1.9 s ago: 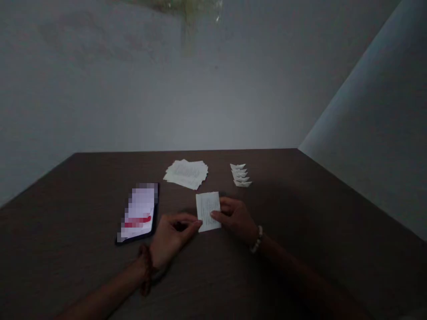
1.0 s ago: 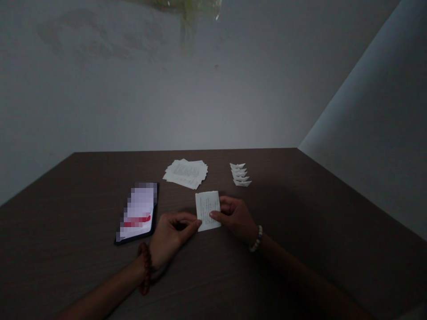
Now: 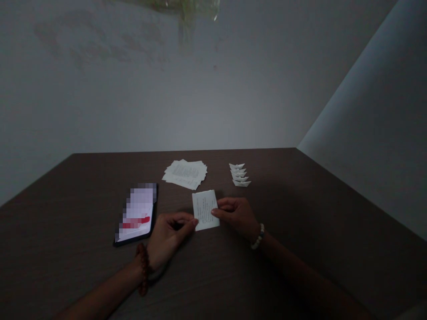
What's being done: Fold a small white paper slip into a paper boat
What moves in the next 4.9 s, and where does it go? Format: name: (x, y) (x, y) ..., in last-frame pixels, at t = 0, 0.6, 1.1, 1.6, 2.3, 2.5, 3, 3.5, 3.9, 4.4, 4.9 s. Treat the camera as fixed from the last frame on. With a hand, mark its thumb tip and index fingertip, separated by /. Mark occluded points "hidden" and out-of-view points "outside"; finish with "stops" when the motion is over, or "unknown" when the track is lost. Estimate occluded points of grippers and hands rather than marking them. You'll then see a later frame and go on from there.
small white printed paper slip: (206, 210) (207, 210) (205, 208) (204, 208) (207, 211) (207, 213) (207, 218) (207, 219) (206, 225) (208, 227) (208, 228)
right hand: (211, 212)/(211, 207) (213, 211)/(215, 213) (214, 215)/(216, 217) (215, 218)/(216, 219) (215, 210)/(216, 212) (214, 212)/(215, 213) (213, 212)/(213, 215) (213, 213)/(214, 215) (212, 215)/(213, 219) (213, 213)/(214, 216) (214, 211)/(212, 213)

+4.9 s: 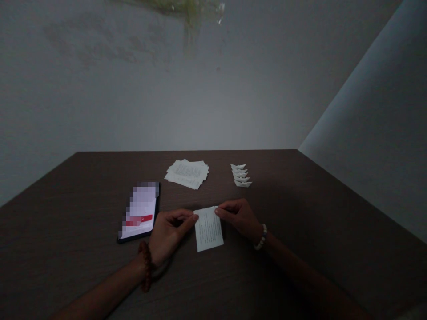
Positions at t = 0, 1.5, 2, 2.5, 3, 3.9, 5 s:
left hand: (199, 216)/(199, 221) (198, 218)/(197, 219) (195, 220)/(198, 222) (198, 240)/(199, 225) (197, 243)/(199, 230) (199, 247)/(204, 229) (193, 235)/(198, 235)
right hand: (214, 211)/(213, 214) (211, 215)/(211, 217) (212, 221)/(209, 221) (212, 228)/(211, 224) (214, 220)/(213, 218) (216, 225)/(213, 221) (220, 232)/(213, 227)

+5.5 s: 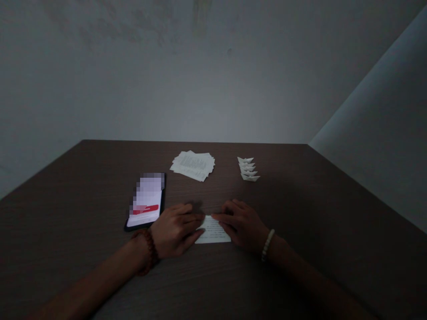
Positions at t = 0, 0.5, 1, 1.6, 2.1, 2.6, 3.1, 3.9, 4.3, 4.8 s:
small white printed paper slip: (213, 229) (215, 224) (215, 223) (213, 219) stops
left hand: (202, 230)/(205, 224) (204, 232)/(208, 224) (203, 230)/(208, 222) (207, 234)/(214, 218) (211, 240)/(218, 216) (210, 238)/(211, 215) (209, 238)/(217, 219) (208, 236)/(210, 217) (206, 235)/(206, 218) (205, 226)/(205, 219)
right hand: (221, 223)/(213, 219) (229, 219)/(213, 218) (232, 220)/(217, 218) (227, 226)/(216, 218) (229, 227)/(216, 220) (229, 225)/(219, 219) (228, 226)/(218, 220) (231, 226)/(212, 221) (236, 222)/(224, 216) (233, 218)/(230, 214)

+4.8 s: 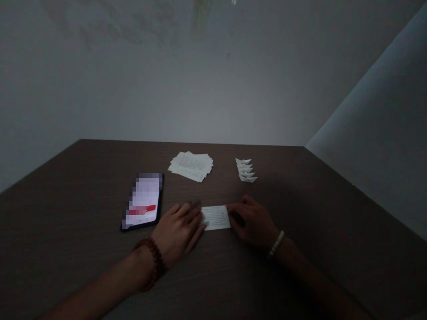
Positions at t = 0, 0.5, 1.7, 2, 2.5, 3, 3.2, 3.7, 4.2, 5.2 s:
small white printed paper slip: (214, 218) (213, 219) (208, 221) (209, 221) (209, 221) (209, 221) (210, 221) (210, 220) (210, 224) (208, 230)
left hand: (204, 226)/(204, 219) (205, 226)/(206, 215) (207, 229)/(207, 212) (207, 234)/(207, 211) (207, 232)/(207, 210) (207, 233)/(208, 211) (207, 233)/(208, 211) (204, 228)/(210, 217) (205, 229)/(212, 205) (209, 245)/(211, 226)
right hand: (232, 217)/(228, 214) (223, 218)/(219, 208) (223, 234)/(216, 232) (226, 233)/(219, 231) (228, 234)/(219, 230) (229, 241)/(224, 238) (229, 232)/(219, 224) (218, 227)/(214, 212) (219, 228)/(214, 204) (223, 236)/(214, 226)

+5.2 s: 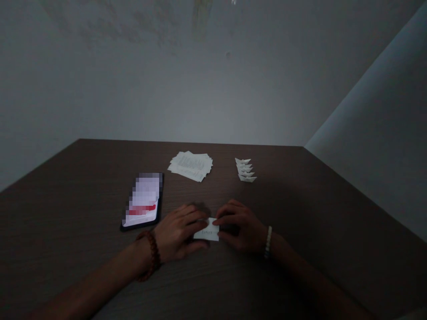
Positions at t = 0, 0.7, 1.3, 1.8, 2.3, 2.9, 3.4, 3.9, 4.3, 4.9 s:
small white printed paper slip: (207, 230) (210, 232) (212, 234) (213, 231) (211, 220) (213, 222) (214, 232) stops
left hand: (208, 245)/(211, 226) (207, 241)/(213, 229) (207, 242)/(212, 235) (207, 237)/(212, 231) (204, 220)/(210, 224) (208, 220)/(213, 226) (213, 221)/(214, 221) (212, 220)/(212, 220) (212, 219)/(213, 226) (213, 222)/(212, 227)
right hand: (221, 236)/(213, 226) (216, 231)/(212, 223) (218, 230)/(214, 226) (225, 234)/(215, 225) (220, 220)/(217, 214) (218, 218)/(220, 211) (217, 221)/(216, 214) (215, 222)/(216, 214) (216, 223)/(215, 211) (216, 221)/(217, 218)

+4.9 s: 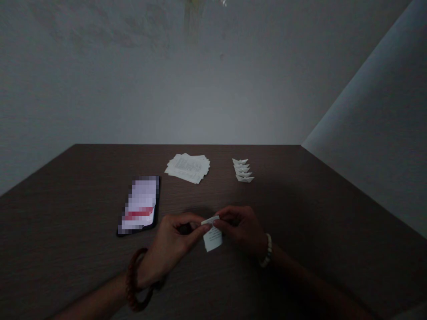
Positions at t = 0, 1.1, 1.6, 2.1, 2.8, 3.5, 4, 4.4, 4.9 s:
right hand: (213, 224)/(214, 221) (214, 223)/(214, 222) (214, 226)/(214, 223) (214, 223)/(214, 224) (214, 225)/(214, 224) (216, 229)/(218, 224) (218, 229)/(218, 228) (215, 228)/(218, 227) (215, 230)/(215, 230)

